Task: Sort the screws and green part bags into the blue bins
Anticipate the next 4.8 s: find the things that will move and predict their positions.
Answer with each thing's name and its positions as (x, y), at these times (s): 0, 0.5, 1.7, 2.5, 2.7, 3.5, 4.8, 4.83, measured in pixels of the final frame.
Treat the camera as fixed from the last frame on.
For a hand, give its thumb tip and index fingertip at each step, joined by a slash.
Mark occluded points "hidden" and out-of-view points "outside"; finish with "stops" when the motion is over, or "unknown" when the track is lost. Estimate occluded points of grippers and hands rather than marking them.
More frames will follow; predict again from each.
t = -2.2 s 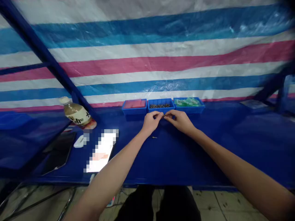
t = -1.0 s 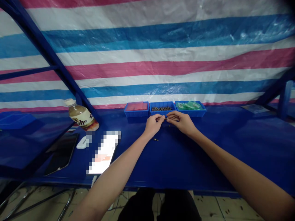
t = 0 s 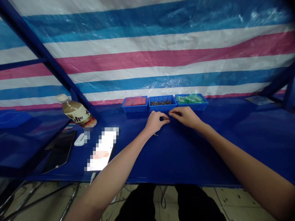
left hand: (170, 121)/(170, 120) (168, 114)/(164, 116) (148, 103)/(160, 108) (145, 104)/(160, 112) (161, 107)/(164, 116) (169, 117)/(170, 117) (150, 102)/(162, 112) (150, 103)/(162, 112)
right hand: (171, 115)/(169, 116) (168, 119)/(164, 115) (168, 105)/(164, 102) (161, 123)/(160, 125) (167, 114)/(167, 115) (169, 117)/(168, 116) (156, 129)/(155, 128) (158, 128)/(157, 127)

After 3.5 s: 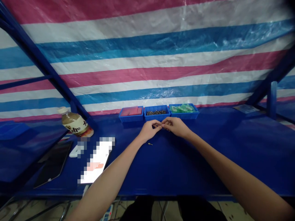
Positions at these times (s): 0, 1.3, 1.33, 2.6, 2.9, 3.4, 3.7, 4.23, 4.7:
blue plastic bin: (131, 114) (131, 114) (131, 114) (131, 114) (131, 114) (131, 114) (131, 114) (130, 114) (130, 120)
bunch of pink part bags: (131, 111) (131, 111) (131, 111) (131, 111) (131, 111) (131, 111) (131, 111) (130, 111) (129, 117)
small screw: (150, 144) (150, 144) (150, 144) (158, 125) (161, 123) (161, 124) (160, 112) hidden hidden
left hand: (163, 126)/(163, 126) (144, 113)/(156, 121) (144, 113)/(156, 121) (150, 115)/(156, 121) (160, 122)/(161, 123) (161, 122)/(161, 124) (150, 115)/(153, 119) (139, 118)/(137, 114) (136, 124)/(138, 118)
right hand: (162, 126)/(162, 125) (150, 138)/(150, 138) (152, 137)/(151, 137) (158, 127)/(158, 124) (161, 125)/(161, 121) (160, 125)/(162, 124) (161, 114)/(161, 110) (187, 108)/(189, 105) (192, 117)/(193, 112)

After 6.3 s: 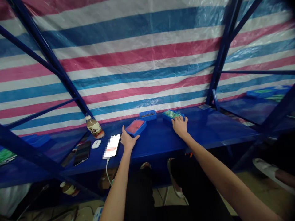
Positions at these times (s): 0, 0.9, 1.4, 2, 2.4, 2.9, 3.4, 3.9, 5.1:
blue plastic bin: (136, 128) (140, 127) (142, 124) (138, 122) (134, 113) (124, 120) (126, 123) stops
blue plastic bin: (173, 116) (174, 120) (165, 121) (159, 120) (161, 117) (173, 113) stops
bunch of pink part bags: (136, 126) (140, 126) (152, 130) (147, 129) (147, 129) (147, 129) (147, 129) (148, 130) (146, 127)
bunch of green part bags: (172, 114) (175, 120) (163, 123) (160, 132) (163, 131) (163, 131) (163, 131) (162, 130) (154, 134)
left hand: (139, 135)/(123, 126) (143, 135)/(132, 126) (142, 136)/(146, 126) (136, 135)/(142, 126) (127, 124)/(138, 119) (129, 122)/(116, 123) (143, 126)/(140, 119) (154, 137)/(150, 125) (149, 132)/(147, 129)
right hand: (174, 120)/(174, 120) (173, 128)/(185, 119) (169, 131)/(170, 118) (167, 131)/(157, 127) (171, 126)/(159, 124) (179, 121)/(178, 108) (176, 121)/(186, 111) (167, 125)/(167, 119) (150, 129)/(148, 120)

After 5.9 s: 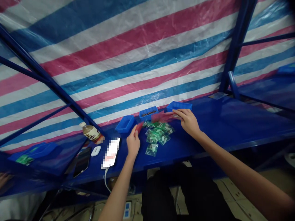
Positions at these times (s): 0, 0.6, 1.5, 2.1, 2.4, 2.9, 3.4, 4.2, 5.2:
bunch of pink part bags: (164, 117) (174, 124) (176, 123) (172, 122) (178, 124) stops
bunch of pink part bags: (140, 127) (131, 116) (138, 130) (140, 130) (138, 132) (140, 130) (142, 131) (120, 130) (143, 128)
bunch of green part bags: (157, 134) (157, 134) (156, 135) (157, 135) (157, 136) (157, 140) (156, 136) (150, 133) (161, 138)
left hand: (137, 131)/(137, 125) (127, 118)/(125, 113) (147, 131)/(148, 124) (133, 130)/(135, 126) (127, 132)/(134, 136) (134, 130)/(131, 126) (137, 132)/(137, 127) (121, 133)/(115, 126) (144, 127)/(147, 121)
right hand: (182, 118)/(173, 111) (188, 125)/(182, 119) (160, 132)/(156, 123) (168, 121)/(165, 117) (154, 128)/(154, 119) (148, 130)/(148, 129) (153, 120)/(148, 114) (132, 133)/(130, 124) (153, 123)/(149, 113)

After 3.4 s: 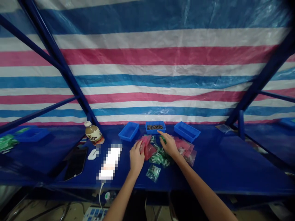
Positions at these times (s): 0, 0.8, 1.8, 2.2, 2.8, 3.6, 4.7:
bunch of pink part bags: (185, 149) (185, 149) (185, 149) (173, 144) (184, 150) (184, 150) (177, 144)
bunch of pink part bags: (147, 146) (128, 142) (148, 147) (143, 150) (141, 153) (139, 156) (139, 153)
bunch of green part bags: (160, 156) (155, 151) (165, 160) stops
left hand: (141, 147)/(142, 140) (128, 146)/(124, 138) (153, 147)/(157, 141) (159, 139)/(158, 130) (155, 149)/(156, 142) (145, 149)/(145, 139) (152, 147)/(155, 139)
right hand: (161, 138)/(158, 131) (138, 148)/(137, 137) (163, 144)/(161, 133) (183, 138)/(180, 133) (163, 144)/(161, 145) (150, 139)/(146, 138) (168, 145)/(171, 148)

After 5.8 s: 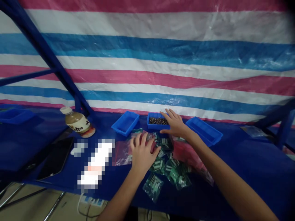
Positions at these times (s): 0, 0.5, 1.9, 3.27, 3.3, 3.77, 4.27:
blue plastic bin: (159, 121) (168, 121) (171, 129) (169, 121) (168, 118) (160, 122) (160, 122)
bunch of pink part bags: (189, 155) (189, 155) (189, 155) (189, 155) (189, 155) (189, 155) (199, 156)
bunch of pink part bags: (131, 150) (131, 150) (131, 150) (131, 150) (131, 150) (131, 150) (137, 146)
pile of dark screws: (158, 121) (167, 122) (163, 149) (163, 151) (163, 151) (163, 151) (170, 143)
left hand: (158, 147)/(156, 139) (153, 143)/(150, 133) (169, 162)/(160, 134) (168, 161)/(162, 136) (168, 160)/(162, 136) (166, 157)/(163, 144) (176, 148)/(172, 143)
right hand: (162, 132)/(161, 113) (173, 129)/(168, 110) (177, 141)/(165, 135) (170, 129)/(167, 113) (169, 126)/(168, 108) (168, 127)/(169, 117) (179, 136)/(176, 133)

